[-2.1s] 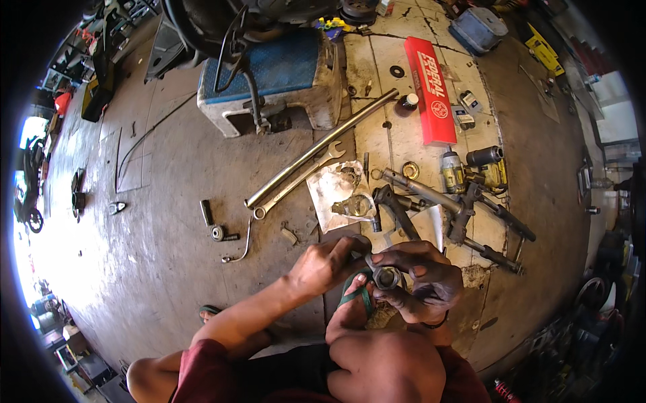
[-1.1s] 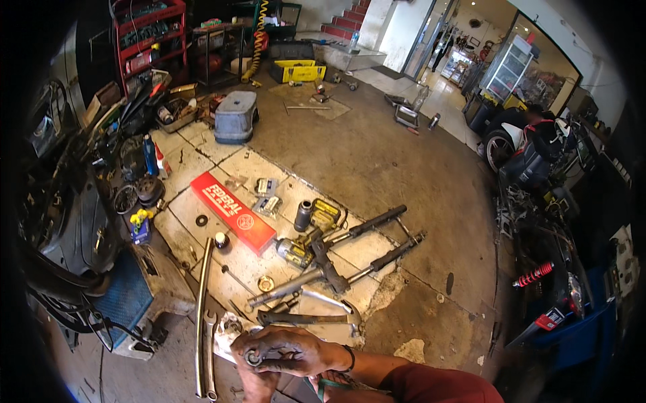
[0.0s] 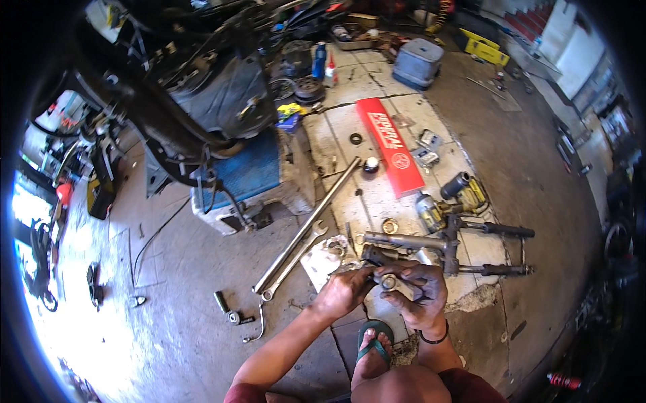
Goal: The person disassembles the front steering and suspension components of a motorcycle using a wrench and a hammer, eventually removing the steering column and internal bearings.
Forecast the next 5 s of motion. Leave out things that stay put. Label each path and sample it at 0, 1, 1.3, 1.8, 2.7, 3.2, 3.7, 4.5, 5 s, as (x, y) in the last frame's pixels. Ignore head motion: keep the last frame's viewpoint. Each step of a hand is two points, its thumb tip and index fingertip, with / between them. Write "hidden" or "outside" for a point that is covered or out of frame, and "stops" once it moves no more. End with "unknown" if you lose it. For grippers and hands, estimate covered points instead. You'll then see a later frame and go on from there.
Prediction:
long steel driver rod with thick cylindrical head: (384, 280) (270, 278) (217, 255) (208, 257) stops
claw hammer with black handle: (389, 258) (389, 258) (389, 258) (389, 258) (389, 258) (389, 258) (389, 258) (403, 306) (426, 318)
short dark cylindrical driver tool: (388, 256) (388, 256) (388, 256) (388, 256) (388, 256) (388, 256) (377, 262) stops
green-handled pliers: hidden hidden hidden hidden hidden (132, 214) (255, 271) stops
left hand: (373, 290)/(372, 270) (288, 267)/(289, 276) (233, 262)/(229, 257) (198, 196)/(188, 200) unknown
right hand: (386, 296)/(407, 270) (329, 313)/(325, 297) (343, 320)/(330, 304) (304, 316)/(293, 287) (353, 361)/(349, 351) (359, 335)/(368, 323) (379, 278)/(396, 261) (372, 314)/(382, 303) (423, 307)/(419, 306)

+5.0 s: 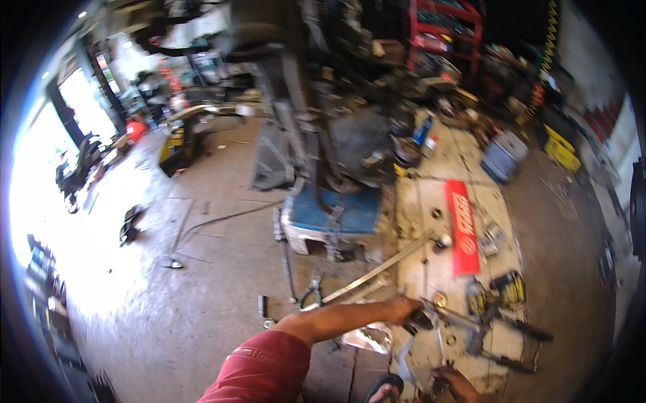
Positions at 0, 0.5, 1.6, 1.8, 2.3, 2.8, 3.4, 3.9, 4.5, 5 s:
claw hammer with black handle: (440, 381) hidden (389, 385) (319, 378) (166, 380) (229, 377) (176, 356) (165, 360) (166, 359) (217, 369)
short dark cylindrical driver tool: (417, 318) (358, 225) (285, 120) (294, 121) (293, 123) (295, 123) (288, 117) (283, 120) (274, 126) (278, 127)
left hand: (412, 322)/(419, 307) (345, 177)/(361, 192) (224, 50)/(293, 63) (232, 47)/(302, 63) (239, 55)/(304, 74) (242, 53)/(305, 74) (235, 51)/(300, 72) (233, 50)/(298, 69) (223, 48)/(290, 65) (208, 36)/(303, 73)
right hand: (439, 373)/(435, 372) (432, 377)/(428, 378) (391, 334)/(387, 347) (346, 322)/(348, 333) (266, 291)/(250, 299) (292, 291)/(288, 309) (283, 280)/(255, 287) (286, 289)/(252, 299) (277, 287)/(241, 299) (290, 310)/(263, 324)

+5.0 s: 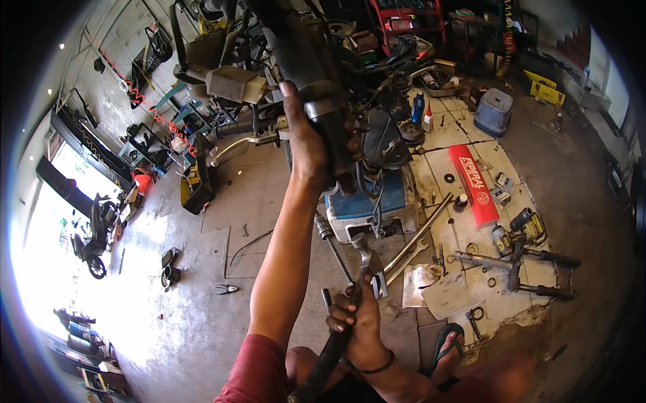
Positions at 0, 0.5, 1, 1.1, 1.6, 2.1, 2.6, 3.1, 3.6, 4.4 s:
claw hammer with black handle: (346, 317) (339, 323) (348, 323) (351, 326) (348, 336) (345, 307) (336, 308) (336, 315) (365, 319) (358, 329)
short dark cylindrical driver tool: (334, 144) (332, 147) (329, 148) (334, 146) (340, 142) (334, 159) (333, 153) (333, 151) (336, 140) (342, 140)
left hand: (274, 89)/(344, 104) (295, 78)/(335, 103) (283, 84)/(333, 108) (288, 79)/(340, 104) (305, 67)/(334, 88) (326, 81)/(333, 104) (315, 77)/(331, 107) (318, 75)/(335, 104) (350, 85)/(348, 112) (354, 98)/(354, 111)
right hand: (369, 275)/(353, 291) (363, 281)/(344, 299) (364, 291)/(353, 304) (366, 293)/(355, 307) (365, 298)/(352, 315) (368, 260)/(352, 272) (364, 256)/(352, 270) (365, 253)/(355, 270) (394, 277)/(387, 289) (383, 275)/(377, 291)

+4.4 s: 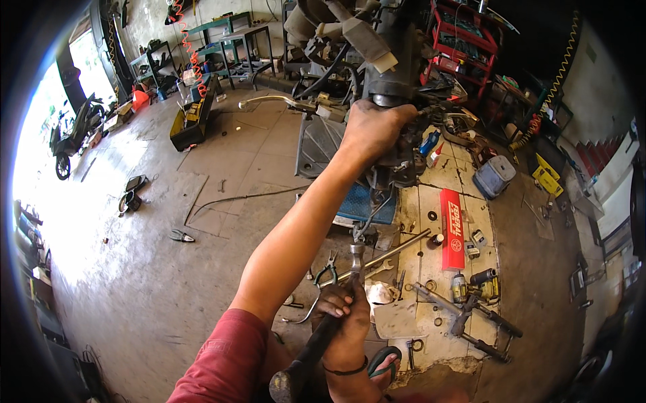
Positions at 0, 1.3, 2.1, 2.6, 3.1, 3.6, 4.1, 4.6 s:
claw hammer with black handle: (328, 322) (314, 288) (351, 298) (348, 337) (340, 325) stops
short dark cylindrical driver tool: (382, 141) (382, 142) (375, 134) (280, 292) (288, 291) (303, 311) (306, 318) (300, 317)
left hand: (412, 112)/(404, 122) (395, 104)/(388, 112) (392, 105)/(386, 115) (297, 288)/(286, 280) (302, 298)/(291, 290) (307, 320)/(303, 304) (301, 325)/(303, 305) (281, 290)/(282, 264)
right hand: (363, 278)/(355, 290) (373, 248)/(354, 256) (389, 239)/(373, 253) (362, 318)/(356, 325) (349, 136)/(391, 100) (343, 127)/(359, 99) (382, 118)/(366, 115) (373, 79)/(350, 78)

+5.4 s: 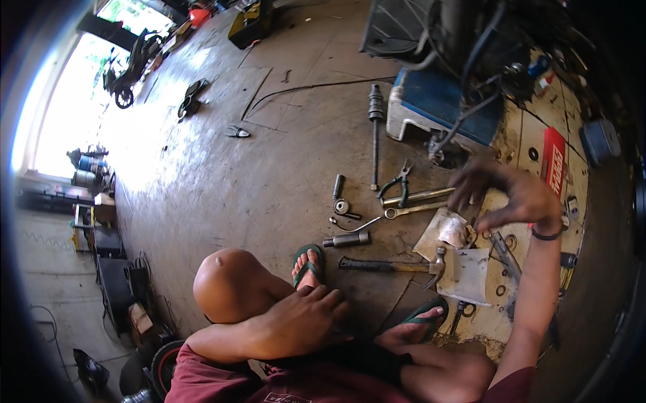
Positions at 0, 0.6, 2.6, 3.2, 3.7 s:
green-handled pliers: (398, 184) (386, 166) (562, 33) (548, 29) (538, 18)
left hand: (348, 336)/(342, 309) (355, 293)/(355, 259) unknown
right hand: (470, 221)/(456, 181) (402, 174)/(411, 167) (539, 10)/(511, 5) (526, 0)/(518, 21) outside/(513, 27)

